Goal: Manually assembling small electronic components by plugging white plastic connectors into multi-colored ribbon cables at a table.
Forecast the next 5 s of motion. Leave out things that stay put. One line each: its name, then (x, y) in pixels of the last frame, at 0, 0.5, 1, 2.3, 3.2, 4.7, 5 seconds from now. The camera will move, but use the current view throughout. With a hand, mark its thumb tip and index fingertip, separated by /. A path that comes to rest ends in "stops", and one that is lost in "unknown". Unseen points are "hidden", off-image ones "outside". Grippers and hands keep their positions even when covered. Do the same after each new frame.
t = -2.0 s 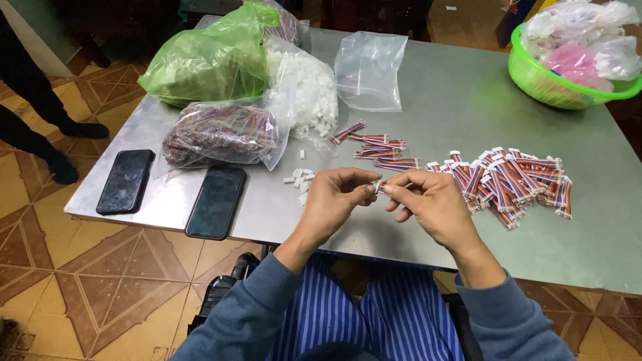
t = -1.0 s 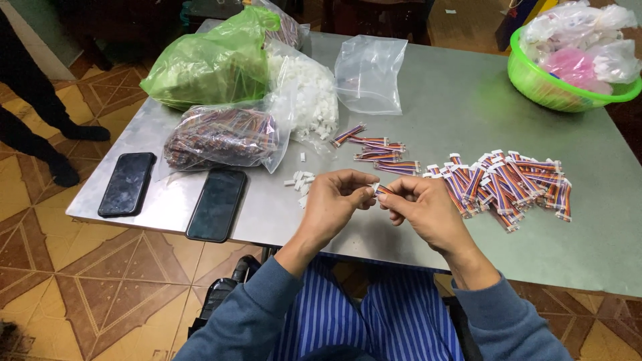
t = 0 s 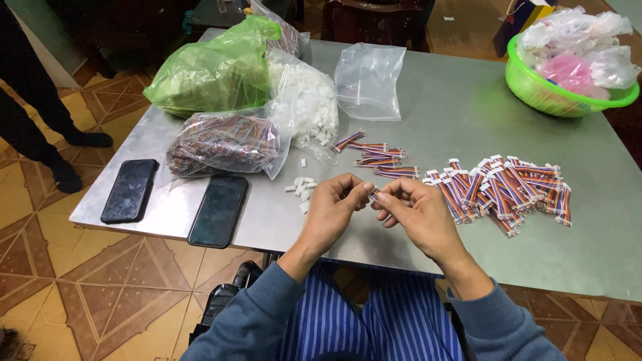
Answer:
multi-colored ribbon cable: (379, 198) (378, 200) (381, 196) (477, 186) hidden hidden hidden
multi-colored ribbon cable: (395, 174) (395, 174) (395, 174) (395, 174) (372, 212) (375, 187) (380, 201)
multi-colored ribbon cable: (398, 169) (398, 169) (398, 169) (398, 169) (376, 207) (364, 195) (364, 195)
left hand: (371, 184)/(372, 193) (377, 188)/(379, 196) (369, 181)/(370, 197) (377, 208)/(375, 205) (357, 204)/(370, 201) (369, 207)/(350, 196) (374, 222)/(358, 204)
right hand: (379, 196)/(376, 198) (381, 194)/(376, 199) (372, 200)/(372, 202) (456, 181)/(457, 171) (451, 234)/(441, 227) (361, 203)/(365, 201) (372, 197)/(378, 199)

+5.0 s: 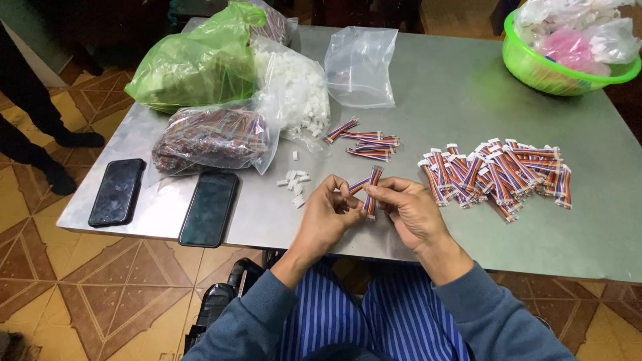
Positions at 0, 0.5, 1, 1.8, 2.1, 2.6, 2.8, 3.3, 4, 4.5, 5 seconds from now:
multi-colored ribbon cable: (372, 193) (365, 219) (375, 219) (398, 195) (398, 195) (393, 192) (385, 190) stops
small white plastic connector: hidden hidden hidden hidden hidden (335, 176) (355, 184) (361, 185) (363, 187) stops
left hand: (368, 214)/(351, 196) (367, 194)/(363, 189) (367, 193)/(364, 193) (300, 204)/(292, 199) (305, 211)/(295, 203) (338, 180)/(340, 170) (354, 184)/(358, 176) (358, 183)/(361, 176) (361, 185)/(365, 178) stops
right hand: (364, 188)/(371, 190) (353, 207)/(359, 209) (359, 212)/(368, 213) (383, 182)/(383, 185) (382, 184)/(384, 186) (374, 187)/(375, 191) (372, 190)/(374, 195) (372, 192)/(372, 197) (375, 192)/(375, 197) stops

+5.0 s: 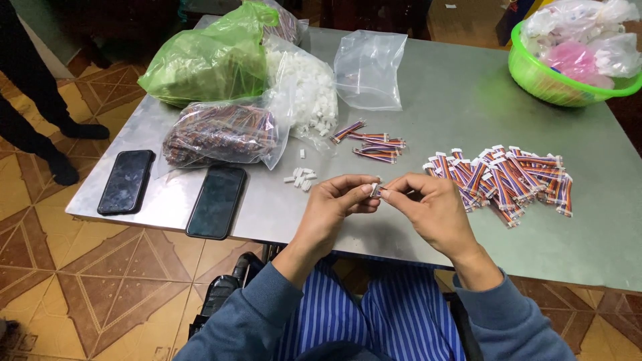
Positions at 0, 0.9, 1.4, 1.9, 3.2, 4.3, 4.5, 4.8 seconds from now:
multi-colored ribbon cable: (393, 194) (391, 193) (389, 193) (388, 195) (372, 198) (374, 202) (379, 208) (379, 206)
left hand: (372, 187)/(376, 180) (370, 195)/(374, 181) (370, 194)/(373, 181) (369, 193)/(374, 181) (365, 183)/(370, 194) (362, 182)/(367, 192) (357, 180)/(361, 192) (353, 176)/(365, 183)
right hand: (385, 194)/(384, 200) (383, 195)/(379, 197) (379, 202)/(383, 206) (378, 196)/(377, 193) (374, 190)/(368, 195) (363, 195)/(363, 197) (366, 200)/(367, 202) (369, 199)/(370, 201)

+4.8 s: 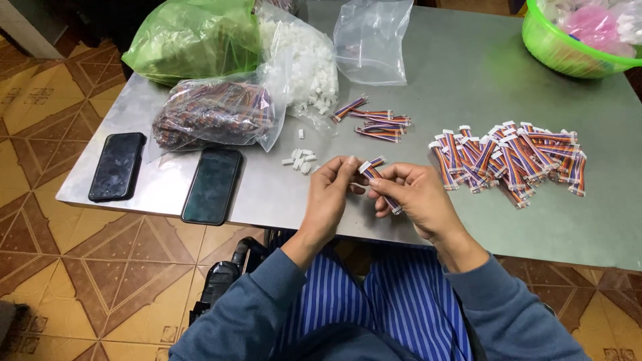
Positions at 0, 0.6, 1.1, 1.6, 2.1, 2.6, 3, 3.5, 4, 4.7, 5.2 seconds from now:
multi-colored ribbon cable: (381, 189) (379, 193) (475, 159) hidden hidden hidden hidden hidden hidden hidden hidden
multi-colored ribbon cable: (370, 165) (370, 165) (367, 169) (361, 175) (357, 184) (390, 179) (373, 178) (373, 182) (385, 183) (377, 184) (373, 149)
left hand: (354, 157)/(367, 164) (363, 165)/(365, 155) (347, 185)/(361, 176) (351, 193)/(349, 173) (349, 194)/(346, 179) (349, 215)/(343, 195) (201, 305)/(210, 301) (251, 315)/(247, 316) (257, 315)/(267, 288) (342, 224)/(335, 189) (373, 159)/(373, 157)
right hand: (371, 181)/(371, 183) (368, 185)/(369, 189) (444, 154)/(459, 155) (370, 188)/(371, 187) (369, 187)/(370, 189) (377, 180)/(376, 188) (362, 181)/(364, 191) (363, 186)/(365, 195) (375, 187)/(372, 193) (362, 191)/(369, 192) (506, 186)/(506, 184)

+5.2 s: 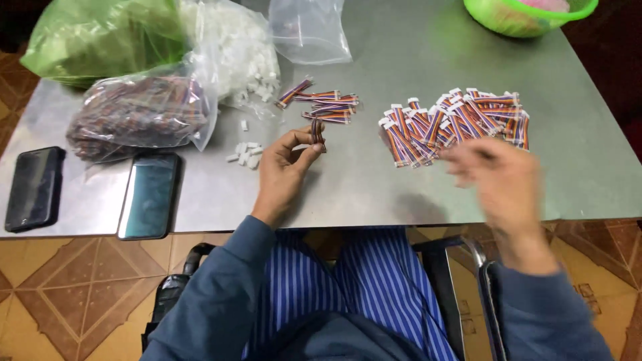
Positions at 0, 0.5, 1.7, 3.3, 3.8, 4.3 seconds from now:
multi-colored ribbon cable: (317, 133) (331, 132) (333, 133) (329, 133) (329, 134) (331, 154)
left hand: (319, 144)/(319, 141) (333, 148)/(333, 141) (330, 149)/(334, 146) (326, 146)/(329, 140) (324, 151)/(325, 134) (334, 166)/(328, 148)
right hand: (452, 154)/(452, 152) (432, 300)/(421, 283) (429, 312)/(422, 301) unknown

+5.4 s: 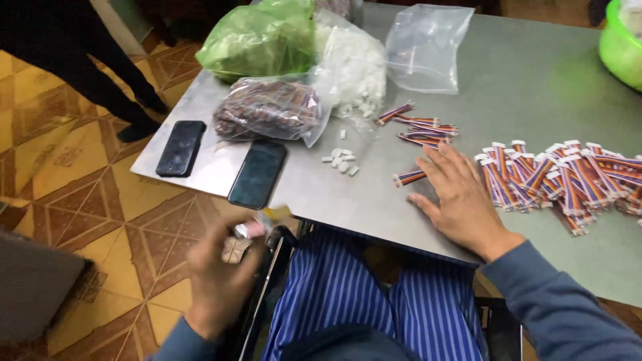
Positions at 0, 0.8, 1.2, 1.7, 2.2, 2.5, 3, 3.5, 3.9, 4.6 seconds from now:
multi-colored ribbon cable: (413, 176) (410, 175) (415, 178) (415, 180) (405, 177) (408, 174) (418, 187) (414, 195) (416, 188) (424, 198)
yellow packet in clear wrap: (261, 222) (186, 137) (192, 143) stops
left hand: (265, 236)/(256, 219) (179, 125)/(168, 119) (186, 122)/(171, 116) (401, 193)/(414, 167) (399, 188)/(400, 178) (410, 198)/(404, 178) (418, 212)/(407, 176) (421, 175)/(415, 175) (414, 161)/(412, 167) (421, 168)/(415, 173)
right hand: (413, 199)/(418, 162) (421, 176)/(414, 166) (425, 175)/(426, 163) (429, 171)/(424, 168) (470, 155)/(463, 157) (401, 189)/(402, 185) (410, 183)/(415, 187) (401, 186)/(410, 192) (405, 178)/(414, 185) (407, 185)/(418, 193)

